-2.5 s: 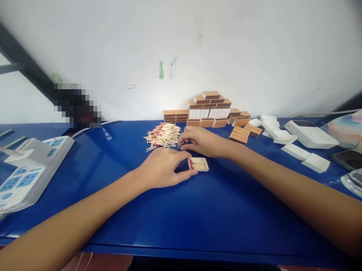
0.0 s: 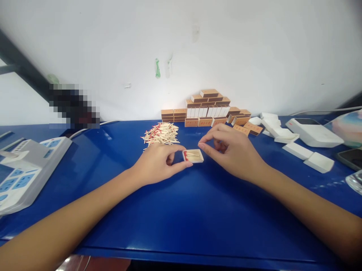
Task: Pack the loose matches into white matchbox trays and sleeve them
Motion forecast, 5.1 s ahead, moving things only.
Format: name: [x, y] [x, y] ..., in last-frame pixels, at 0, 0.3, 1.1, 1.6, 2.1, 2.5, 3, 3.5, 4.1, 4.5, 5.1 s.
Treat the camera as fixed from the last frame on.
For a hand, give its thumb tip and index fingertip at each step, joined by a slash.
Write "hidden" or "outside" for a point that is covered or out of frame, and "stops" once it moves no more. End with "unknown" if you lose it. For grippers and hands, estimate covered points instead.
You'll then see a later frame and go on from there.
white matchbox tray: [193, 156] [193, 156] [164, 124] [166, 129] [190, 154] [190, 157] [192, 157] [192, 162] [193, 155] [176, 132] [173, 133]
red-tipped match: hidden hidden hidden [175, 146] [190, 146] [189, 157] [191, 156] [190, 162] hidden hidden hidden
left hand: [191, 164]/[187, 153] [189, 162]/[186, 151] [163, 131]/[157, 124] [165, 134]/[159, 128] [186, 161]/[185, 150] [190, 166]/[188, 153] [189, 166]/[187, 152] [191, 170]/[189, 159] [188, 160]/[185, 147] [175, 142]/[171, 132] [172, 140]/[167, 130]
right hand: [202, 143]/[202, 146] [203, 144]/[202, 146] [180, 148]/[180, 148] [179, 147]/[182, 150] [199, 145]/[202, 149] [192, 158]/[197, 161] [199, 156]/[201, 158] [192, 164]/[197, 168] [204, 143]/[203, 145] [185, 149]/[187, 146] [186, 144]/[188, 148]

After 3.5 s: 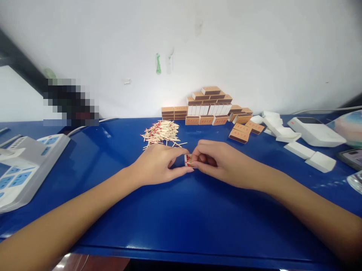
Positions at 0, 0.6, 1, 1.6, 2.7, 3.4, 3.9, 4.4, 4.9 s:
white matchbox tray: [192, 160] [194, 154] [177, 130] [174, 130] [187, 148] [188, 149] [174, 134] [175, 134] [191, 148]
few red-tipped matches: hidden hidden [181, 144] [179, 144] [188, 147] [188, 147] hidden hidden hidden
few red-tipped matches: hidden hidden [172, 149] [172, 149] [172, 149] [172, 149] [172, 150] [184, 153] [190, 144]
left hand: [191, 169]/[189, 157] [188, 158]/[185, 146] [175, 140]/[171, 130] [173, 138]/[167, 128] [184, 157]/[181, 143] [185, 158]/[182, 144] [173, 139]/[168, 131] [174, 140]/[170, 129] [187, 156]/[187, 143]
right hand: [193, 163]/[198, 166] [205, 141]/[204, 143] [186, 147]/[187, 144] [186, 142]/[188, 146] [195, 148]/[197, 152] [195, 149]/[193, 152] [181, 150]/[180, 149] [193, 149]/[193, 154] [195, 144]/[196, 146]

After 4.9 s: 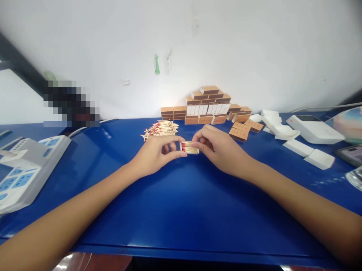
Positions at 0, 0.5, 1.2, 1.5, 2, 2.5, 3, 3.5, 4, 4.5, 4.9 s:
white matchbox tray: [190, 148] [190, 148] [188, 142] [193, 152] [191, 147] [185, 139] [186, 139] [185, 135] [185, 135] [185, 135] [185, 138]
brown matchbox sleeve: [242, 128] [242, 128] [242, 128] [242, 128] [242, 128] [248, 126] [223, 129] [203, 132] [202, 132] [201, 132] [194, 134]
left hand: [187, 155]/[186, 143] [187, 154]/[186, 143] [185, 152]/[185, 142] [188, 156]/[187, 146] [188, 154]/[187, 143] [183, 146]/[180, 137] [183, 146]/[181, 136] [181, 145]/[179, 129] [182, 144]/[178, 128] [182, 145]/[178, 128] [185, 148]/[179, 131]
right hand: [194, 143]/[195, 146] [197, 142]/[197, 143] [203, 136]/[201, 138] [208, 130]/[208, 133] [236, 122]/[243, 125] [245, 136]/[262, 140] [226, 127]/[237, 135] [207, 132]/[215, 140] [206, 132]/[212, 137] [204, 129]/[209, 131] [202, 133]/[194, 130]

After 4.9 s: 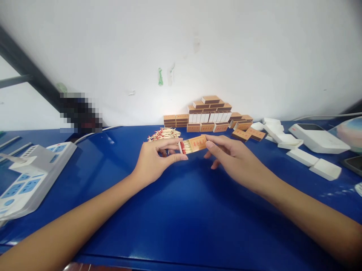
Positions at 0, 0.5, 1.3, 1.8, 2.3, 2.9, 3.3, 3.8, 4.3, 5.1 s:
white matchbox tray: [188, 146] [189, 158] [180, 113] stops
brown matchbox sleeve: [197, 143] [192, 155] [180, 113] stops
brown matchbox sleeve: [241, 135] [241, 135] [241, 135] [238, 134] [222, 150] [194, 177] [194, 174] [194, 172] [195, 173] [195, 176]
white matchbox tray: hidden hidden hidden hidden hidden [290, 137] [290, 137] [290, 137] [283, 139] [194, 175]
few red-tipped matches: hidden hidden hidden hidden hidden [175, 146] [176, 148] [204, 145] stops
left hand: [188, 157]/[183, 139] [198, 175]/[192, 149] [179, 113]/[175, 113] [176, 139]/[176, 138] [170, 146]/[167, 151] [191, 188]/[181, 174] [191, 185]/[181, 171] [191, 181]/[183, 169] [191, 183]/[184, 170] [190, 186]/[189, 161]
right hand: [205, 142]/[197, 138] [195, 162]/[186, 153] [211, 143]/[208, 146] [237, 134]/[244, 136] unknown

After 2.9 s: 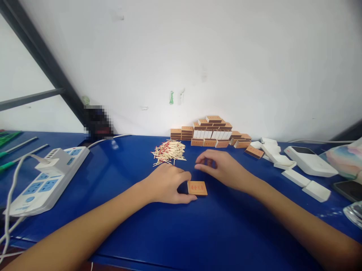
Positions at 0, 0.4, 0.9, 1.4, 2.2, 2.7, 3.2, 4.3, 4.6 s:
white matchbox tray: [281, 159] [281, 159] [281, 159] [279, 160] [200, 186] [199, 183] stops
few red-tipped matches: [181, 158] [181, 159] [207, 160] [209, 160] [209, 160] [207, 160] [207, 164] [200, 186] [198, 186]
left hand: [194, 198]/[185, 185] [194, 196]/[185, 182] [195, 192]/[187, 180] [194, 194]/[188, 181] [194, 197]/[193, 173] [194, 192]/[191, 181] stops
right hand: [194, 168]/[195, 167] [185, 161]/[189, 163] [216, 158]/[220, 161] [265, 159]/[280, 156] [213, 182]/[208, 194] [214, 165]/[211, 165] [211, 163]/[214, 167] [205, 181]/[205, 186] [214, 157]/[216, 160]

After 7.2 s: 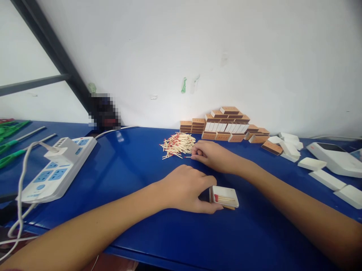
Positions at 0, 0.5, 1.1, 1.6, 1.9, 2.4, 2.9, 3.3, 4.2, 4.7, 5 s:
brown matchbox sleeve: [227, 207] [218, 187] [228, 209] [227, 210] [220, 194] [214, 184] [214, 180] [196, 176] [193, 178] stops
white matchbox tray: [225, 196] [215, 179] [226, 199] [226, 199] [218, 186] [212, 176] [212, 173] [195, 169] [192, 171] stops
red-tipped match: [189, 157] [214, 175] hidden hidden hidden hidden hidden hidden hidden hidden hidden
red-tipped match: hidden hidden hidden [178, 154] [197, 148] [212, 172] hidden hidden hidden hidden hidden
small bunch of red-tipped matches: hidden hidden hidden hidden hidden hidden hidden [190, 151] [197, 154] [198, 157] [199, 157]
left hand: [221, 210]/[206, 193] [212, 190]/[202, 178] [221, 212]/[210, 192] [221, 212]/[209, 192] [214, 195]/[203, 181] [209, 186]/[203, 175] [209, 182]/[204, 171] [191, 178]/[188, 169] [188, 179]/[187, 168] stops
right hand: [194, 157]/[196, 159] [222, 173]/[225, 178] [189, 156]/[192, 158] [180, 155]/[183, 156] [204, 152]/[207, 154] [220, 166]/[220, 168] [225, 157]/[225, 162] [195, 154]/[198, 153] [204, 156]/[206, 157] [208, 157]/[208, 161] [205, 159]/[208, 161]

